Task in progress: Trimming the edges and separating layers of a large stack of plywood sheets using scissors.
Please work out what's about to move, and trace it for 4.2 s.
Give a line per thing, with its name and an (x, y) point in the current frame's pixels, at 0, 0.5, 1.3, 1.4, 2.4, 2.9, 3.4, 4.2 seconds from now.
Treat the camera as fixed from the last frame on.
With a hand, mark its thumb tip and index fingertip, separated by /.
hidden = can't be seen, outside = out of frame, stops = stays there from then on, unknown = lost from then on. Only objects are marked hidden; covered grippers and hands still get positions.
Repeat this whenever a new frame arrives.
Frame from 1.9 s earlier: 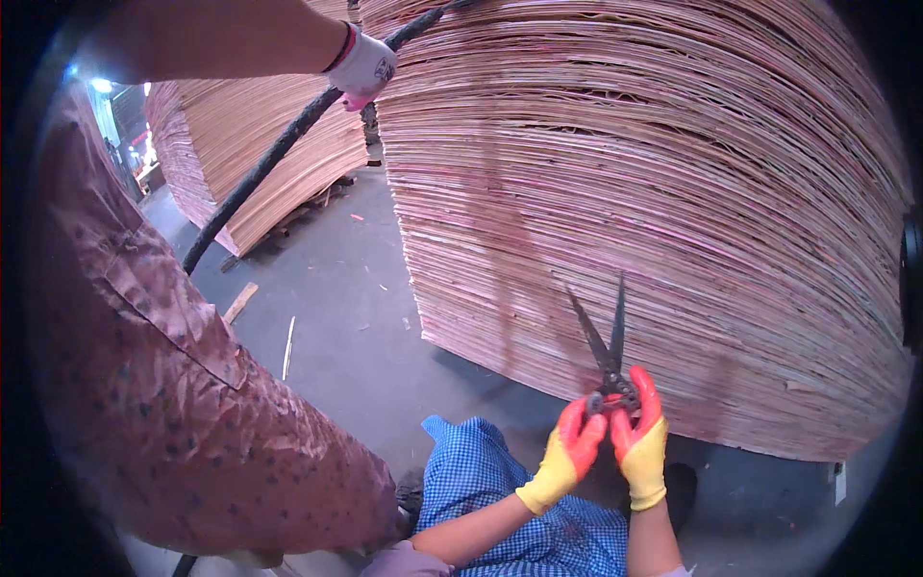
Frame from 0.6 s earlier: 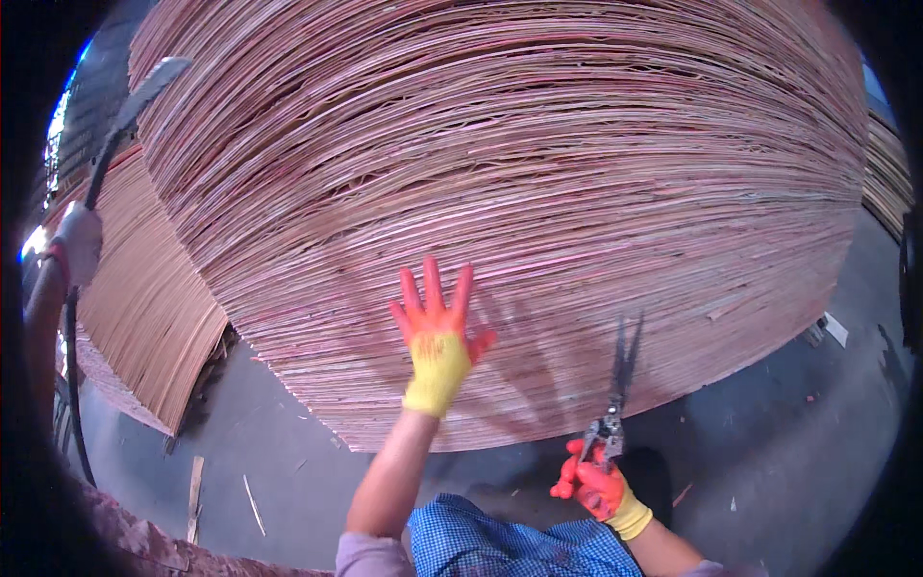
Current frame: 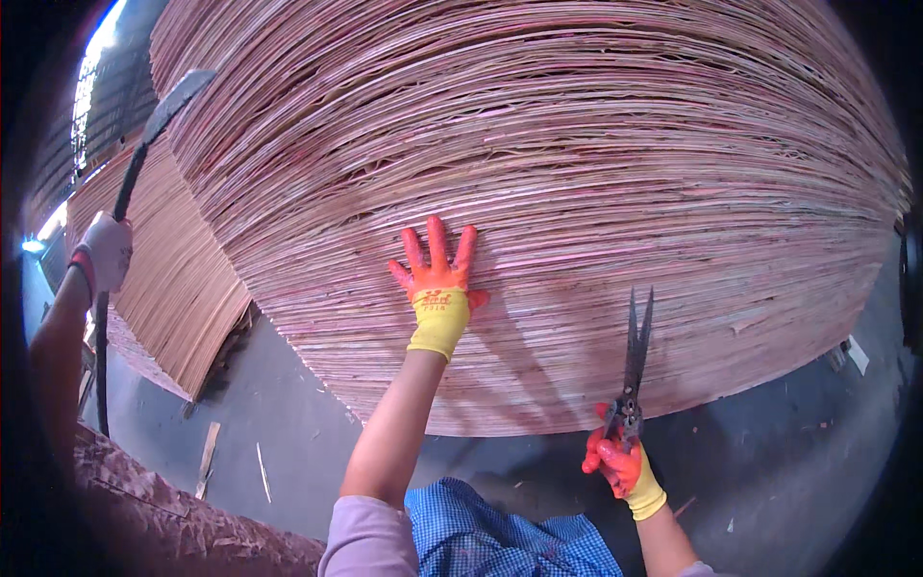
dark metal scissors: (630, 387) (639, 406) (679, 412) (674, 410) (696, 351) (767, 260) (759, 240) (758, 243)
left hand: (481, 303)/(471, 230) (469, 300)/(455, 233) (471, 297)/(452, 234) (470, 297)/(451, 234) (487, 271)/(480, 219) (605, 281)/(612, 211) (663, 262)/(648, 186) (698, 235)/(712, 168)
right hand: (602, 446)/(602, 409) (612, 465)/(605, 435) (653, 466)/(641, 433) (650, 465)/(638, 433) (669, 411)/(668, 378) (750, 295)/(763, 271) (759, 274)/(770, 243) (770, 276)/(780, 243)

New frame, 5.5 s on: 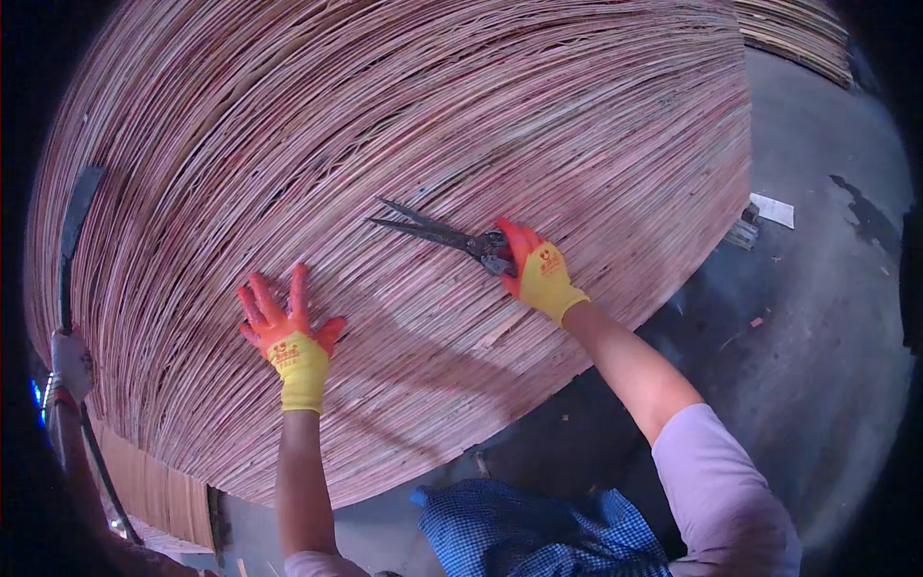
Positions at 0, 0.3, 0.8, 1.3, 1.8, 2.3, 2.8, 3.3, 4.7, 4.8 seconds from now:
dark metal scissors: (466, 242) (463, 246) (460, 248) (455, 252) (460, 253) (514, 363) (540, 387) (541, 388) (537, 240) (528, 225)
right hand: (505, 275)/(502, 221) (504, 278)/(499, 223) (502, 281)/(498, 224) (502, 278)/(495, 224) (505, 281)/(498, 224) (537, 400)/(542, 364) (560, 424)/(562, 395) (563, 423)/(563, 394) (598, 283)/(577, 219) (591, 270)/(566, 203)

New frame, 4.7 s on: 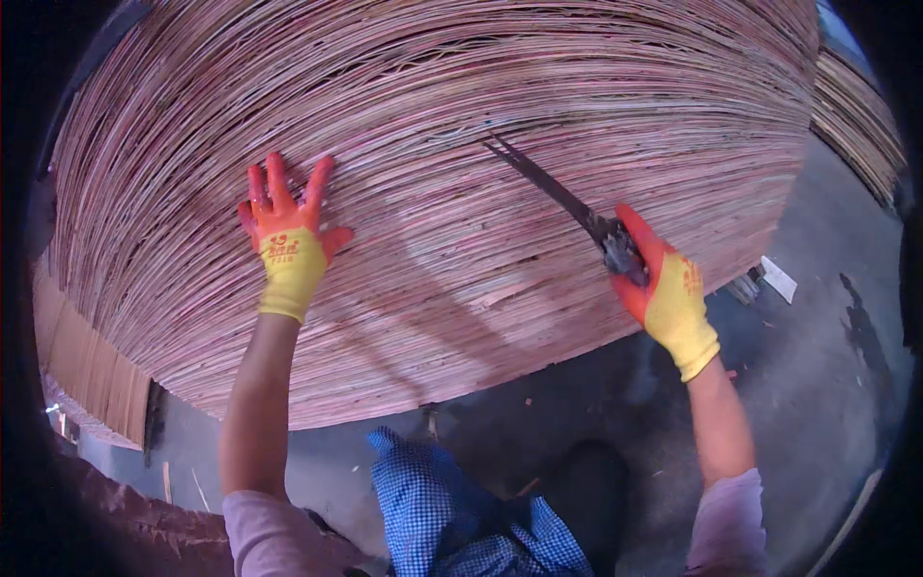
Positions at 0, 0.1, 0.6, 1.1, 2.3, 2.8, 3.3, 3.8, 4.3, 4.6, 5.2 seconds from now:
dark metal scissors: (581, 213) (580, 196) (582, 177) (585, 156) (563, 220) (640, 353) (619, 299) (646, 162) (628, 132) (633, 119) (614, 141)
left hand: (338, 237)/(327, 159) (337, 237)/(327, 159) (338, 234)/(332, 157) (336, 236)/(329, 161) (409, 186)/(417, 138) (430, 175)/(434, 140) (418, 178)/(429, 152) (414, 187)/(436, 147) (402, 198)/(423, 148) (468, 213)/(474, 154) (467, 205)/(489, 141)
right hand: (625, 276)/(628, 208) (626, 262)/(626, 189) (631, 238)/(623, 171) (662, 208)/(629, 141) (586, 282)/(613, 228) (611, 392)/(605, 366) (601, 367)/(604, 334) (696, 189)/(681, 147) (683, 154)/(661, 121) (684, 138)/(658, 109) (656, 172)/(642, 138)

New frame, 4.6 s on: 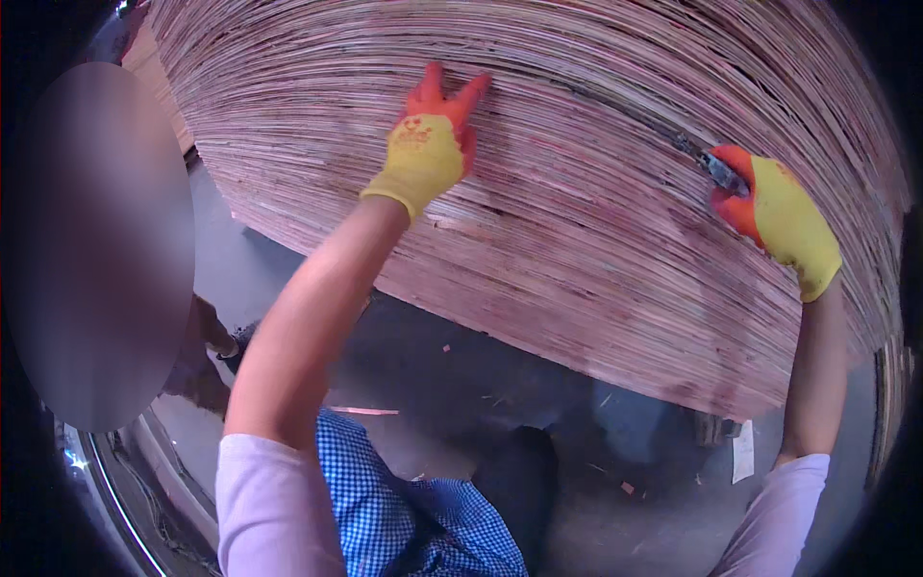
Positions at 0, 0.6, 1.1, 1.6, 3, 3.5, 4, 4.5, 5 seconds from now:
dark metal scissors: (681, 143) (654, 159) (645, 164) (635, 164) (668, 168) (632, 160) (677, 166) (693, 158) (627, 162)
left hand: (455, 129)/(487, 80) (453, 121)/(501, 73) (477, 148)/(499, 94) (483, 150)/(494, 99) (511, 149)/(515, 116) (485, 159)/(496, 96) (520, 159)/(532, 82) (520, 152)/(535, 76) (514, 148)/(529, 75)
right hand: (727, 204)/(718, 153) (678, 221)/(686, 176) (668, 231)/(678, 179) (665, 231)/(678, 181) (702, 242)/(715, 190) (668, 233)/(684, 183) (721, 248)/(731, 197) (742, 230)/(743, 183) (660, 251)/(681, 221)

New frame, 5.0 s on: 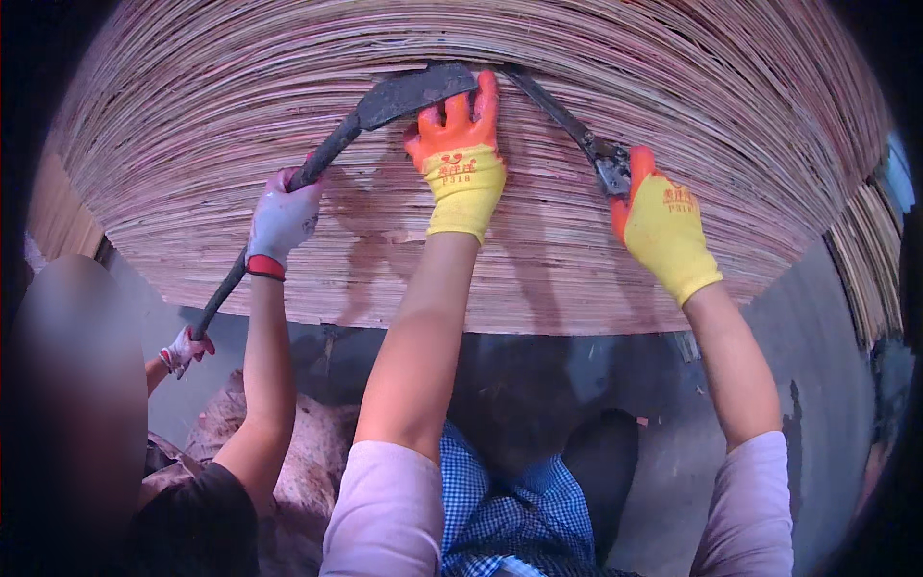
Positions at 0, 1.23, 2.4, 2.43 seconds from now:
dark metal scissors: (583, 136) (579, 103) (612, 110) (613, 111)
right hand: (623, 199)/(635, 172) (636, 154)/(642, 131) (663, 176)/(666, 175) (662, 179)/(664, 179)

